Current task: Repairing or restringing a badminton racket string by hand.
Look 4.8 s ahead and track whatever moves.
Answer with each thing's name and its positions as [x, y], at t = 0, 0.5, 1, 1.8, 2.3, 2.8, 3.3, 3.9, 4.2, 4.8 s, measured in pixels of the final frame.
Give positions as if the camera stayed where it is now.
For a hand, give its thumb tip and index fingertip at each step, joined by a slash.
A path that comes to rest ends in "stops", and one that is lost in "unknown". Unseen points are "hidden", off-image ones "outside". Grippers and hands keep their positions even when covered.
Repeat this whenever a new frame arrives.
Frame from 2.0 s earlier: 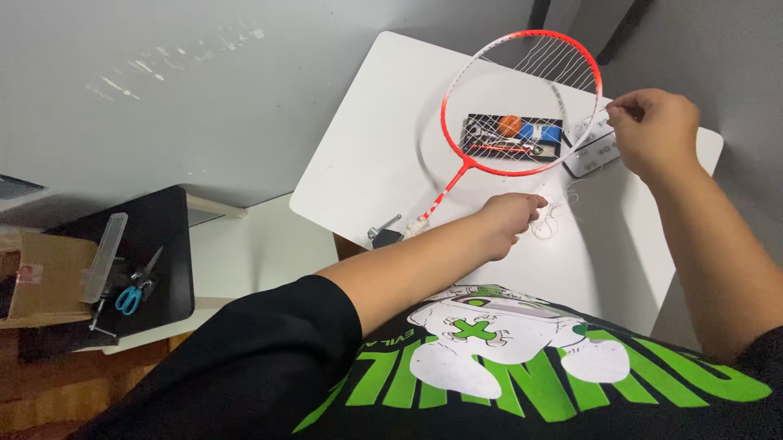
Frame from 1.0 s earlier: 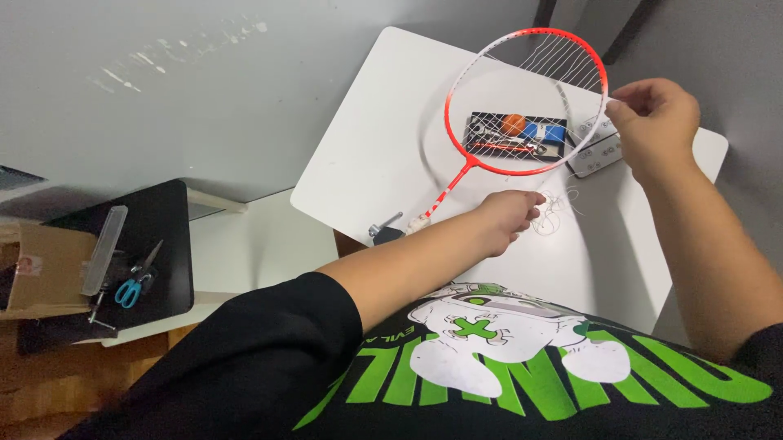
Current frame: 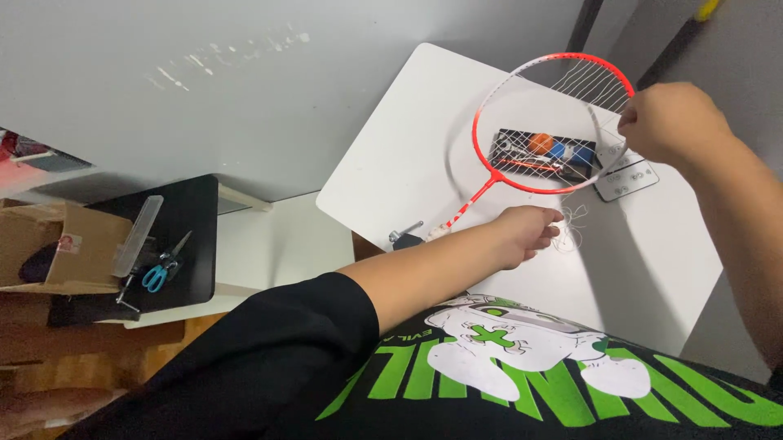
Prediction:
white racket string: [568, 226] [557, 211] [576, 183] [571, 184] [570, 189] [568, 192] [569, 196] [535, 62] [525, 68] [521, 74]
left hand: [553, 215]/[564, 219] [549, 219]/[559, 223] [547, 230]/[561, 225] [548, 221]/[561, 219] [549, 218]/[561, 222] [553, 218]/[566, 222] [559, 220]/[569, 224] [525, 70]/[531, 80] [523, 62]/[509, 70] [523, 72]/[518, 79]
right hand: [634, 133]/[630, 127] [599, 74]/[606, 72] [527, 58]/[534, 58] [525, 59]/[538, 55] [524, 59]/[537, 55] [517, 63]/[536, 57] [520, 58]/[539, 56] [527, 62]/[547, 61] [528, 62]/[547, 64] [529, 65]/[547, 71]

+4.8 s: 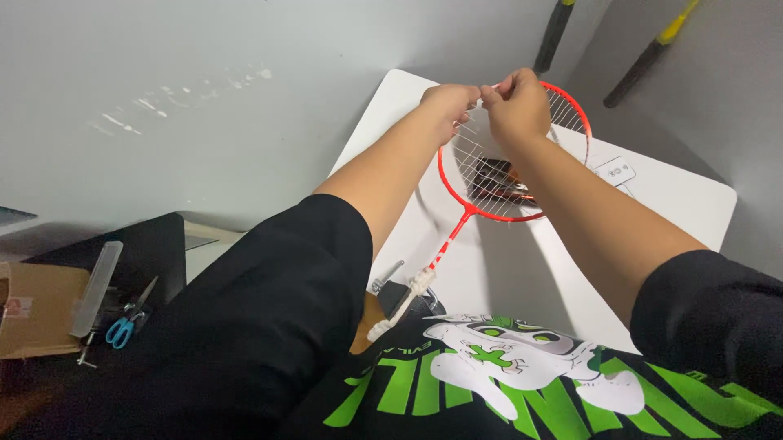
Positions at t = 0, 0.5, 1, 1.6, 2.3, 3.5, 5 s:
white racket string: [480, 95] [468, 93] [473, 90] [470, 95] [458, 94] [473, 79] [419, 96]
left hand: [482, 93]/[478, 99] [447, 76]/[456, 76] [443, 68]/[449, 69] [433, 91]/[440, 85] [369, 100]/[372, 99] [217, 352]/[215, 351] [329, 201]/[332, 204]
right hand: [485, 87]/[503, 93] [483, 106]/[499, 102] [490, 97]/[496, 102] [488, 108]/[495, 107] [542, 114]/[550, 91] [388, 184]/[399, 171] [461, 181]/[460, 165]

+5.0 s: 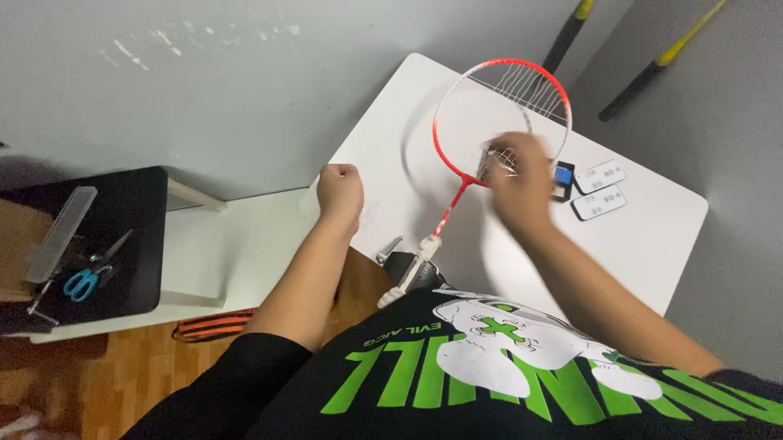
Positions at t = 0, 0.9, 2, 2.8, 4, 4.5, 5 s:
white racket string: [459, 77] [413, 160] [426, 145] [513, 61] stops
left hand: [350, 166]/[352, 171] [402, 159]/[410, 162] [429, 90]/[437, 97] [490, 59]/[491, 57] [510, 51]/[503, 58] stops
right hand: [493, 161]/[495, 145] [404, 181]/[395, 178] [421, 163]/[420, 150] [406, 215]/[404, 213] stops

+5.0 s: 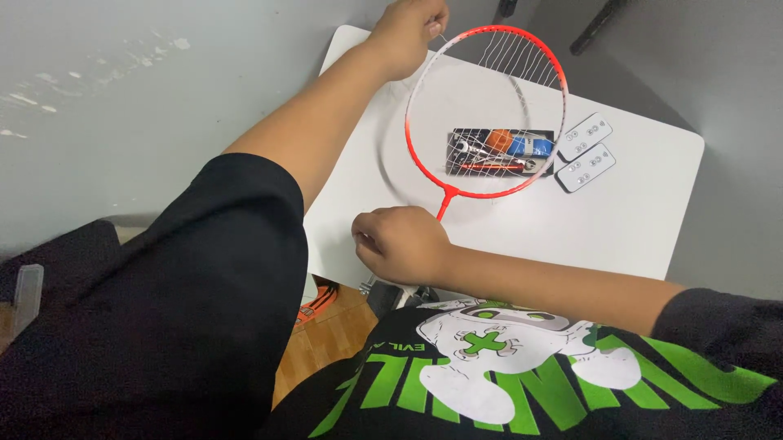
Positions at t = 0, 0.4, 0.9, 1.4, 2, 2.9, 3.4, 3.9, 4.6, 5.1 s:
white racket string: [443, 38] [448, 39] [458, 48] [460, 57] [432, 49] [441, 49] [441, 47] [449, 48] [457, 51] [608, 104]
left hand: [436, 22]/[434, 31] [442, 23]/[441, 33] [453, 29]/[453, 27] [444, 48]/[451, 50] [531, 67]/[535, 61] [530, 84]/[532, 85] [530, 84]/[534, 88] [547, 86]/[555, 83] [558, 87]/[560, 89] [606, 109]/[603, 103]
right hand: [364, 244]/[364, 242] [364, 244]/[365, 242] [363, 246]/[365, 243] [363, 245]/[362, 242] [360, 243]/[360, 239] [363, 243]/[374, 246] [362, 243]/[373, 249] [381, 241]/[375, 244] [581, 83]/[575, 88] [643, 92]/[636, 96]

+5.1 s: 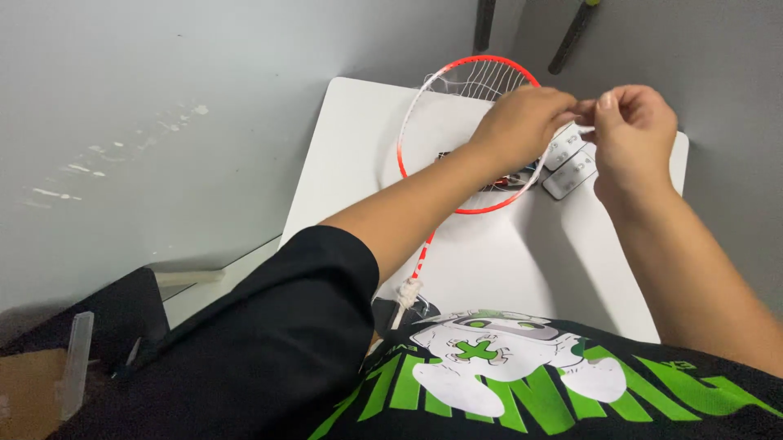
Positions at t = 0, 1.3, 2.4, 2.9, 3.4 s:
white racket string: [575, 110] [556, 117] [613, 128] [588, 96] [567, 69]
left hand: [573, 115]/[570, 109] [584, 118]/[596, 147] [567, 236]/[555, 242] [587, 282]/[604, 244] [385, 169]/[382, 164]
right hand: [605, 95]/[600, 100] [655, 176]/[638, 207] [747, 160]/[754, 189] unknown

